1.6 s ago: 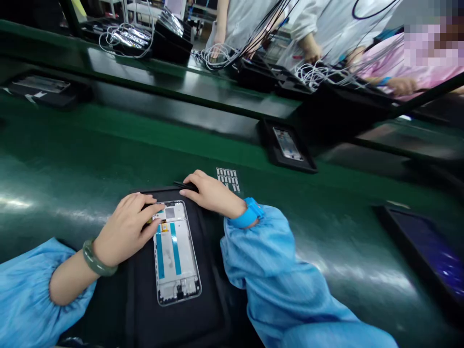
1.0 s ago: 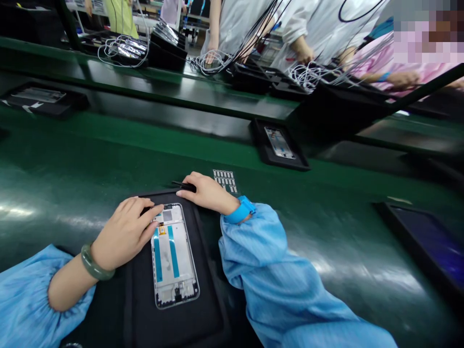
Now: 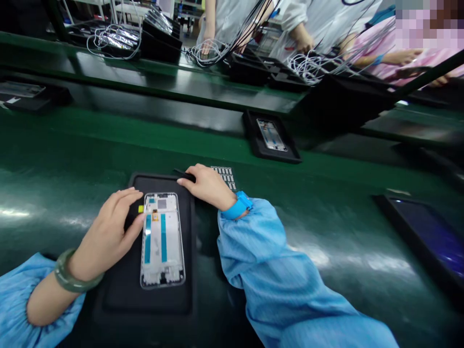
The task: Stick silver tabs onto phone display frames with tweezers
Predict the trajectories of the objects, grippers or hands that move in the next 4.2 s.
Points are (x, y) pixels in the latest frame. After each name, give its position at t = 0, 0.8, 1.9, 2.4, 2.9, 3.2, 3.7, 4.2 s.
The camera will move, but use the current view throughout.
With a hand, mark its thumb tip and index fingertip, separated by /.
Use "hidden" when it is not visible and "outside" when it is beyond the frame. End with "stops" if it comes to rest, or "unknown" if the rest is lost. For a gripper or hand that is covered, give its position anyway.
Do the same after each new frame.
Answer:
black tray with phone display frame: (157, 246) (173, 115) stops
black tray with phone display frame: (272, 136) (263, 133) (196, 192) (141, 267) (162, 271) stops
black tweezers: (185, 175) hidden (188, 254) (203, 272) (236, 170) (235, 169) (234, 183) (187, 199)
clear film sheet of silver tabs: (226, 180) (226, 180) (226, 180) (226, 180) (226, 180) (222, 230) (229, 243) hidden
small silver tab: hidden hidden hidden hidden hidden hidden (199, 203) (154, 223)
left hand: (141, 215)/(142, 196) (127, 210)/(133, 203) (135, 197)/(142, 187) (119, 189)/(123, 181) (201, 241)/(206, 210) (222, 251)/(221, 221) (225, 317)/(235, 282) (155, 223)/(157, 227)
right hand: (180, 180)/(185, 177) (268, 160)/(268, 152) (215, 244)/(195, 237) (184, 288)/(182, 291) (223, 165)/(226, 168) (221, 164)/(225, 167) (217, 179)/(217, 183) (167, 203)/(172, 202)

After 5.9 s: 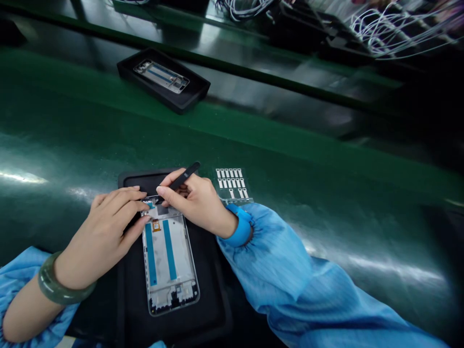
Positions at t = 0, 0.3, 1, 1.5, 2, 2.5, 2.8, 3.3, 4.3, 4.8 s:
black tweezers: (179, 181) (180, 181) (177, 183) (193, 174) (184, 181) (177, 186) (177, 185) (177, 188) (176, 197) (173, 197)
left hand: (146, 219)/(148, 211) (145, 219)/(148, 211) (145, 219)/(155, 209) (147, 218)/(155, 206) stops
right hand: (160, 189)/(162, 187) (160, 189)/(162, 187) (159, 191)/(161, 188) (168, 178)/(173, 175) (162, 188)/(164, 184) (157, 193)/(157, 187) (157, 193)/(157, 187) (157, 194)/(155, 188) (157, 197)/(155, 198) (155, 196)/(153, 197)

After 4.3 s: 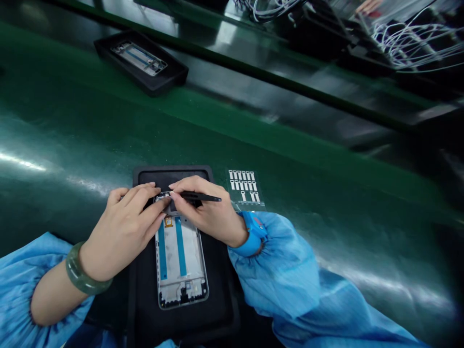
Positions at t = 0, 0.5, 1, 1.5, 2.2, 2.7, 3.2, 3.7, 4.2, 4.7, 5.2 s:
black tray with phone display frame: (182, 252) (182, 252) (182, 252) (182, 252) (182, 252) (182, 252) (182, 252) (182, 252) (180, 251) (250, 94) (373, 83)
black tweezers: (194, 196) (191, 196) (199, 187) (191, 193) (198, 188) (193, 187) (195, 186) (171, 198) (200, 161) (297, 119) (304, 186)
left hand: (160, 213)/(167, 200) (161, 213)/(167, 201) (161, 214)/(168, 199) (161, 214)/(168, 200) (161, 214)/(168, 200) (161, 214)/(168, 199) (161, 214)/(168, 200) (157, 213)/(165, 206) (158, 208)/(168, 193) (145, 192)/(149, 174) (213, 221)/(227, 199)
right hand: (174, 194)/(173, 195) (173, 193)/(171, 194) (178, 186)/(177, 187) (174, 188)/(173, 191) (176, 189)/(175, 187) (172, 188)/(171, 186) (176, 186)/(176, 187) (165, 194)/(163, 195) (197, 165)/(197, 160) (289, 120)/(285, 131) (297, 178)/(284, 182)

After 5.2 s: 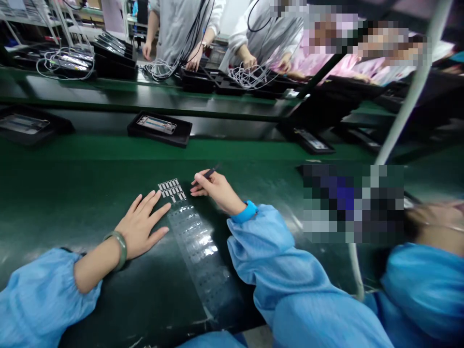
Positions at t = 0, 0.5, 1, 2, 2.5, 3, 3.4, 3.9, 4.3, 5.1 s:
black tweezers: (204, 176) (237, 178) (217, 185) (215, 187) (221, 182) (234, 176) (222, 173) (218, 172) (198, 196) (190, 212)
clear film sheet of silver tabs: (191, 242) (208, 237) (207, 238) (207, 235) (206, 228) (202, 224) (196, 222) (196, 224) (200, 230) (201, 235)
small silver tab: hidden hidden hidden hidden hidden (210, 173) (199, 173) (195, 172) (184, 218) (189, 240)
left hand: (165, 227)/(170, 205) (190, 195)/(190, 194) (188, 194)/(186, 198) (190, 198)/(193, 197) (187, 197)/(198, 176) (183, 188)/(176, 162) (181, 184)/(181, 175) (183, 182)/(183, 180) (185, 180)/(183, 182) (184, 177)/(182, 177)
right hand: (196, 173)/(197, 178) (234, 170)/(221, 179) (213, 178)/(212, 181) (206, 179)/(207, 182) (218, 174)/(216, 176) (232, 168)/(229, 172) (217, 165)/(215, 169) (215, 163)/(212, 166) (190, 195)/(188, 197) (181, 218)/(180, 218)

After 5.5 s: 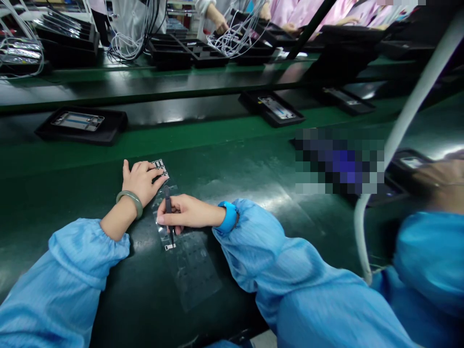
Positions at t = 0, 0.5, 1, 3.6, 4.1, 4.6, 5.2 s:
black tray with phone display frame: (273, 107) (273, 107) (273, 107) (256, 108) (226, 109) (121, 165) (122, 271)
black tweezers: (170, 215) (169, 213) (170, 213) hidden hidden (118, 207) (111, 215)
left hand: (165, 177)/(163, 174) (157, 177)/(165, 180) (161, 176)/(163, 178) (196, 194)/(188, 169) (191, 186)/(186, 165) (81, 175)/(76, 160) (82, 217)/(83, 199)
right hand: (157, 222)/(159, 220) (156, 222)/(159, 218) (158, 220)/(160, 218) (257, 127)/(260, 122) (219, 129)/(219, 124) (123, 202)/(124, 199) (96, 194)/(97, 217)

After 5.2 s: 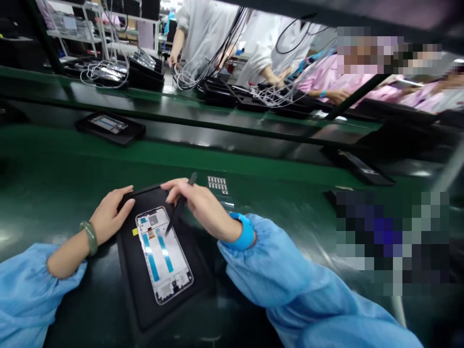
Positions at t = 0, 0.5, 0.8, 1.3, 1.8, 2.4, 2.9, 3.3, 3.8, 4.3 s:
black tweezers: (181, 204) (179, 198) (175, 201) (174, 210) (173, 198) (171, 201) (171, 201) (170, 203) (178, 194) (170, 207)
left hand: (133, 202)/(134, 188) (141, 223)/(144, 216) (146, 221)/(148, 218) (144, 224)/(146, 224) (143, 233)/(146, 226) (142, 235)/(146, 229) (142, 235)/(148, 229) (142, 235)/(152, 227) (144, 235)/(152, 224) (145, 235)/(152, 221)
right hand: (177, 185)/(166, 203) (172, 197)/(175, 197) (168, 201)/(172, 201) (161, 216)/(163, 212) (162, 199)/(168, 200) (158, 205)/(164, 204) (159, 206)/(163, 205) (159, 208)/(161, 208) (164, 197)/(168, 195) (158, 211)/(159, 208)

